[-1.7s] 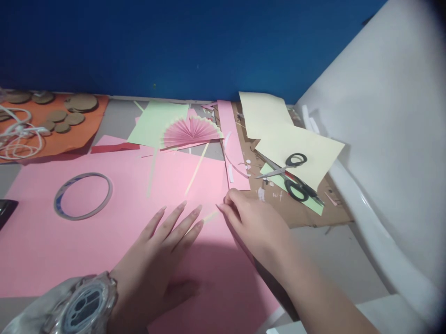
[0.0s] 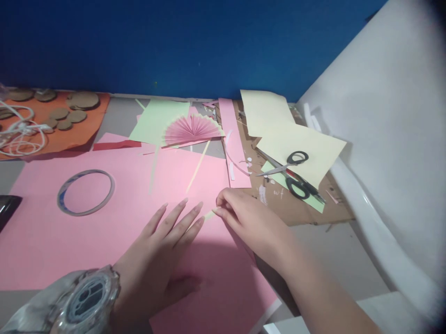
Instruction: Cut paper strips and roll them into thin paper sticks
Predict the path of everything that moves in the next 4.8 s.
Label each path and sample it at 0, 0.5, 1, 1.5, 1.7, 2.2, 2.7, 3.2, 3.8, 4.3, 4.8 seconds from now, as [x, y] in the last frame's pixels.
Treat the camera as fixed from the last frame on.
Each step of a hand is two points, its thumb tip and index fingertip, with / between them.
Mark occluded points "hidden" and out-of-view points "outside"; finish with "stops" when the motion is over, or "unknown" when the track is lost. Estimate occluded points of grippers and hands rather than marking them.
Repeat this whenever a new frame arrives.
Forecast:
small pink paper sheet: [220, 283] [211, 288] [198, 292] [195, 288] [195, 293] [213, 266] [197, 250] [197, 249] [236, 266] [239, 238] [233, 239]
black-handled scissors: [285, 170] [285, 170] [285, 170] [285, 170] [285, 170] [285, 170] [285, 170] [285, 170] [285, 170] [305, 148] [249, 171]
yellow paper edging strip: [208, 216] [191, 232] [188, 239] [191, 236] [193, 231] [197, 221] [181, 195] [193, 192] [193, 203] [192, 213] [222, 180]
white tape backing strip: [268, 314] [269, 316] [270, 315] [270, 314] [268, 311] [278, 296] [237, 301] [221, 316] [302, 318] [300, 282] [296, 273]
left hand: [197, 272]/[205, 219] [193, 258]/[198, 214] [193, 237]/[191, 242] [192, 234]/[183, 245] [191, 246]/[186, 253] [180, 237]/[161, 255] unknown
right hand: [221, 206]/[223, 212] [215, 218]/[221, 220] [195, 237]/[201, 245] [219, 200]/[220, 201] [194, 238]/[202, 245] [234, 191]/[242, 204] [241, 182]/[245, 195] [252, 181]/[243, 190] [258, 176]/[240, 177] [322, 146]/[313, 146] [267, 163]/[243, 173]

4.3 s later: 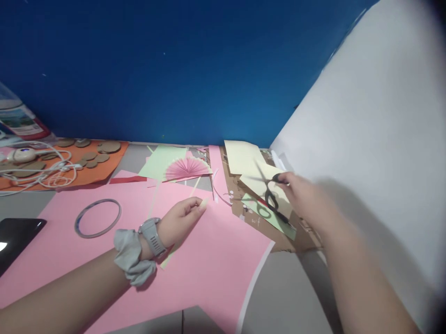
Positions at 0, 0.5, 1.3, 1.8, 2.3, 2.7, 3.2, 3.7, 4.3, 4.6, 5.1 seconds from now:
small pink paper sheet: [217, 255] [215, 258] [216, 261] [217, 263] [216, 264] [216, 263] [215, 262] [215, 265] [212, 267] [213, 265] [215, 239]
black-handled scissors: [268, 185] [226, 201] [223, 219] [221, 218] [220, 218] [221, 217] [219, 216] [220, 215] [228, 217] [231, 214] [244, 192]
yellow paper edging strip: [183, 234] [206, 207] [207, 210] [205, 209] [205, 210] [205, 209] [204, 207] [205, 208] [188, 225] [206, 212] [190, 189]
white tape backing strip: [252, 281] [256, 281] [255, 287] [252, 285] [251, 286] [252, 284] [247, 283] [248, 287] [248, 294] [244, 293] [246, 269]
left hand: [207, 204]/[204, 215] [208, 206]/[209, 218] [207, 210]/[208, 219] [207, 209]/[205, 218] [206, 208]/[205, 219] [205, 208]/[205, 218] [205, 208]/[205, 217] [205, 208]/[205, 218] [190, 191]/[197, 205] [211, 213]/[205, 218] [190, 189]/[193, 196]
right hand: [277, 184]/[274, 184] [236, 196]/[223, 203] [224, 237]/[221, 234] [221, 234]/[224, 236] [223, 231]/[219, 235] [222, 231]/[213, 226] [222, 229]/[215, 230] [221, 224]/[224, 231] [216, 236]/[226, 231] [219, 232]/[228, 228] [235, 207]/[239, 209]

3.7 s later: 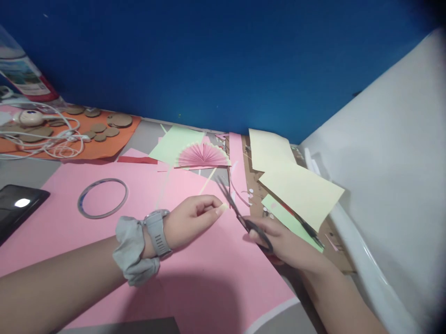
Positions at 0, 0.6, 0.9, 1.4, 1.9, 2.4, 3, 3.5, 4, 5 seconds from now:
small pink paper sheet: [226, 273] [223, 274] [223, 271] [229, 242] [239, 216] [229, 253] [217, 257] [215, 265] stops
black-handled scissors: [239, 216] [251, 222] [253, 218] [277, 196] [312, 181] [184, 213] [264, 206] [274, 196] [274, 201] [280, 217]
thin yellow paper strip: [208, 181] [208, 181] [208, 181] [208, 181] [208, 181] [208, 181] [208, 181] [208, 181] [208, 179] [235, 257]
yellow paper edging strip: [223, 207] [201, 224] [224, 211] [208, 181] [201, 213] outside [239, 329] [258, 307] stops
white tape backing strip: [268, 313] [266, 318] [260, 315] [266, 287] [283, 237] [242, 225] [206, 215] stops
left hand: [225, 208]/[222, 219] [208, 183]/[213, 201] [232, 215]/[222, 218] [208, 182]/[210, 189] [193, 178]/[190, 161] outside outside/[251, 308] [198, 194]/[179, 196] [201, 189]/[194, 192] [201, 263]/[189, 275]
right hand: [242, 230]/[242, 236] [235, 244]/[247, 239] [239, 239]/[249, 235] [265, 214]/[265, 214] [276, 194]/[283, 198] [210, 223]/[204, 220] [263, 210]/[261, 210] [261, 206]/[260, 203] [260, 214]/[261, 211] [251, 235]/[259, 232]

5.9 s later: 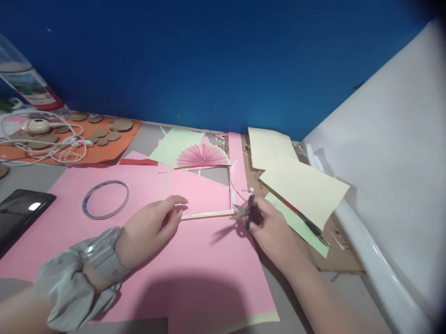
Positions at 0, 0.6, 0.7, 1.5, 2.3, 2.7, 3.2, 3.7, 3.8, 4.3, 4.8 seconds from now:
black-handled scissors: [244, 212] [236, 215] [236, 213] [237, 211] [238, 210] [238, 210] [241, 207] [248, 203] [248, 203] [240, 205] [277, 199]
thin yellow paper strip: [208, 214] [205, 215] [206, 214] [206, 214] [206, 214] [207, 214] [206, 214] [201, 199] [201, 199] [194, 201] [194, 201]
yellow paper edging strip: [237, 322] [237, 322] [237, 322] [237, 322] [237, 322] [237, 322] [237, 322] [237, 322] [237, 322] [237, 322] [218, 312]
left hand: [183, 213]/[187, 204] [179, 213]/[185, 201] [180, 213]/[186, 202] [181, 213]/[186, 206] [181, 211]/[186, 207] [182, 212]/[186, 207] [182, 209]/[185, 204] [171, 196]/[170, 191] [171, 198]/[170, 191] [171, 197]/[171, 188] [189, 224]/[181, 205]
right hand: [250, 221]/[248, 215] [249, 220]/[245, 217] [248, 219]/[245, 217] [248, 218]/[242, 213] [248, 218]/[242, 213] [248, 218]/[242, 213] [247, 217]/[245, 212] [248, 215]/[244, 204] [247, 214]/[245, 205] [248, 216]/[244, 209] [250, 201]/[260, 201]

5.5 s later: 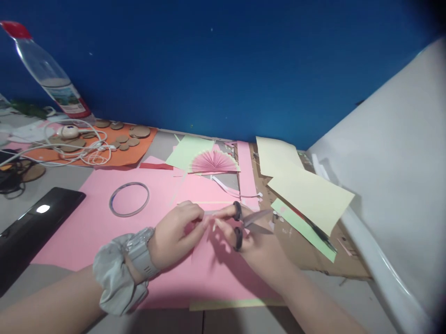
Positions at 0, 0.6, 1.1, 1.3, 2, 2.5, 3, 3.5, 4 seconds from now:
small pink paper sheet: [226, 269] [224, 273] [224, 274] [224, 273] [224, 273] [232, 259] [209, 269] [211, 270] [214, 268]
black-handled scissors: [245, 223] [224, 224] [225, 225] [224, 223] [226, 223] [263, 188] [357, 161] [309, 195] [298, 194]
yellow paper edging strip: [233, 304] [229, 311] [229, 310] [228, 309] [228, 308] [238, 305] [236, 328] [239, 332] outside
white tape backing strip: [213, 213] [208, 215] [208, 215] [208, 215] [210, 214] [233, 202] [329, 167] [324, 164] [324, 164]
left hand: [208, 219]/[204, 229] [206, 227]/[210, 235] [208, 227]/[208, 236] [208, 227]/[208, 236] [209, 225]/[208, 234] [202, 220]/[196, 231] [174, 231]/[160, 246] [173, 239]/[163, 229] [203, 291]/[217, 271]
right hand: [225, 226]/[216, 219] [220, 228]/[208, 224] [223, 229]/[209, 225] [223, 231]/[210, 226] [221, 226]/[211, 223] [241, 199]/[237, 200] [348, 172]/[349, 168] [314, 207]/[323, 209] [309, 190]/[309, 196]

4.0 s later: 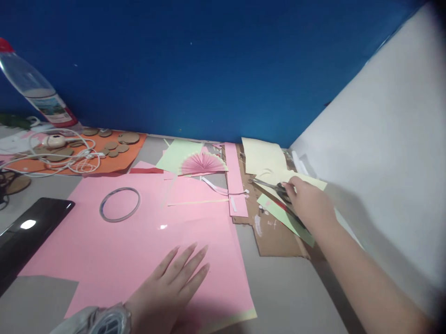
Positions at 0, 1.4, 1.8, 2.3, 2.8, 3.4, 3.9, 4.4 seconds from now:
small pink paper sheet: [206, 264] [216, 274] [214, 273] [214, 273] [210, 277] [214, 270] [222, 275] [229, 278]
thin yellow paper strip: [199, 202] [183, 208] [185, 210] [198, 211] [219, 262] [237, 247] [203, 272] [238, 243]
yellow paper edging strip: [226, 322] [256, 329] [254, 326] [258, 323] [244, 321] [245, 320] [261, 325] [273, 329]
left hand: [196, 287]/[209, 266] [219, 303]/[231, 272] [220, 313]/[231, 273] [223, 311]/[230, 276] [211, 260]/[205, 276] [218, 299]/[228, 296] unknown
right hand: [289, 185]/[289, 190] [187, 205]/[187, 206] [195, 209]/[189, 211] [204, 210]/[195, 213] [224, 259]/[229, 278] [231, 240]/[234, 256] [212, 265]/[211, 281] [243, 239]/[244, 252]

